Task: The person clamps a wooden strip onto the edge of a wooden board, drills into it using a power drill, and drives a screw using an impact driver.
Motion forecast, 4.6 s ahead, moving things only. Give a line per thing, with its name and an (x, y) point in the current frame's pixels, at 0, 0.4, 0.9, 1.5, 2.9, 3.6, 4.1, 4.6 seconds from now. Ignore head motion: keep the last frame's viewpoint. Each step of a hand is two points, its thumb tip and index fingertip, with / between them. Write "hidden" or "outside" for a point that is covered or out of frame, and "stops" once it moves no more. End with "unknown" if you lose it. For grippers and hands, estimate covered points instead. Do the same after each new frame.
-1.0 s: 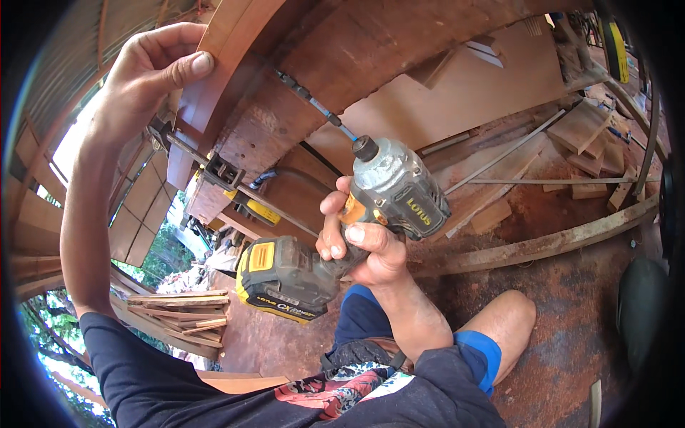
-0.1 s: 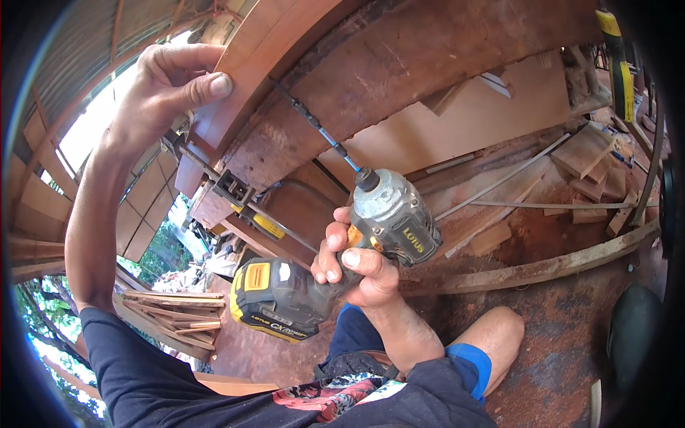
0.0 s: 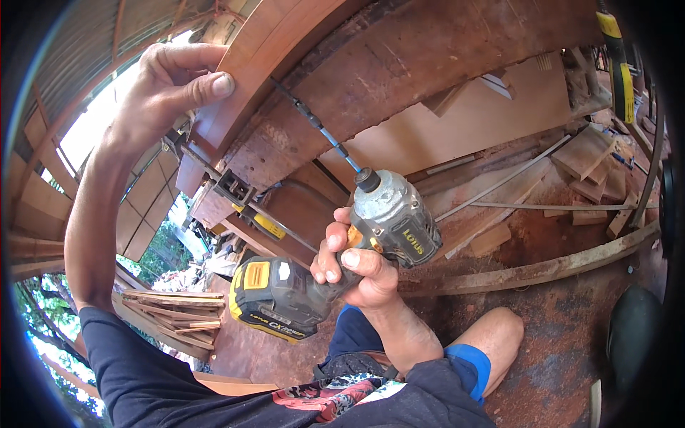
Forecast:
grey and yellow Lotus impact driver: (355, 247) (353, 241) (352, 237) (353, 238) (363, 235) (368, 240) (361, 234) (361, 233)
left hand: (230, 85)/(234, 64) (234, 85)/(243, 64) (240, 84)/(249, 57) (244, 93)/(248, 61) outside outside outside outside
right hand: (353, 258)/(338, 204) (348, 253)/(336, 198) (345, 246)/(337, 195) (347, 249)/(338, 197) (354, 250)/(343, 196) (358, 259)/(344, 202) (353, 254)/(341, 196) (350, 251)/(338, 194)

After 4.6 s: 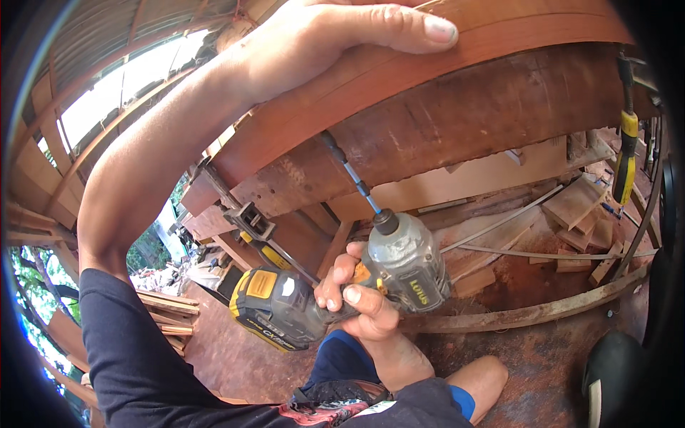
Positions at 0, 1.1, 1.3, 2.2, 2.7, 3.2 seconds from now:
grey and yellow Lotus impact driver: (367, 276) (370, 272) (391, 291) (460, 376) outside hidden
left hand: (466, 29)/(460, 25) (461, 19)/(460, 24) (470, 28)/(459, 24) (470, 60)/(460, 48) (461, 74)/(484, 56) (427, 5)/(442, 16)
right hand: (354, 291)/(349, 236) (356, 289)/(351, 231) (379, 299)/(376, 248) (432, 385)/(459, 346) outside unknown

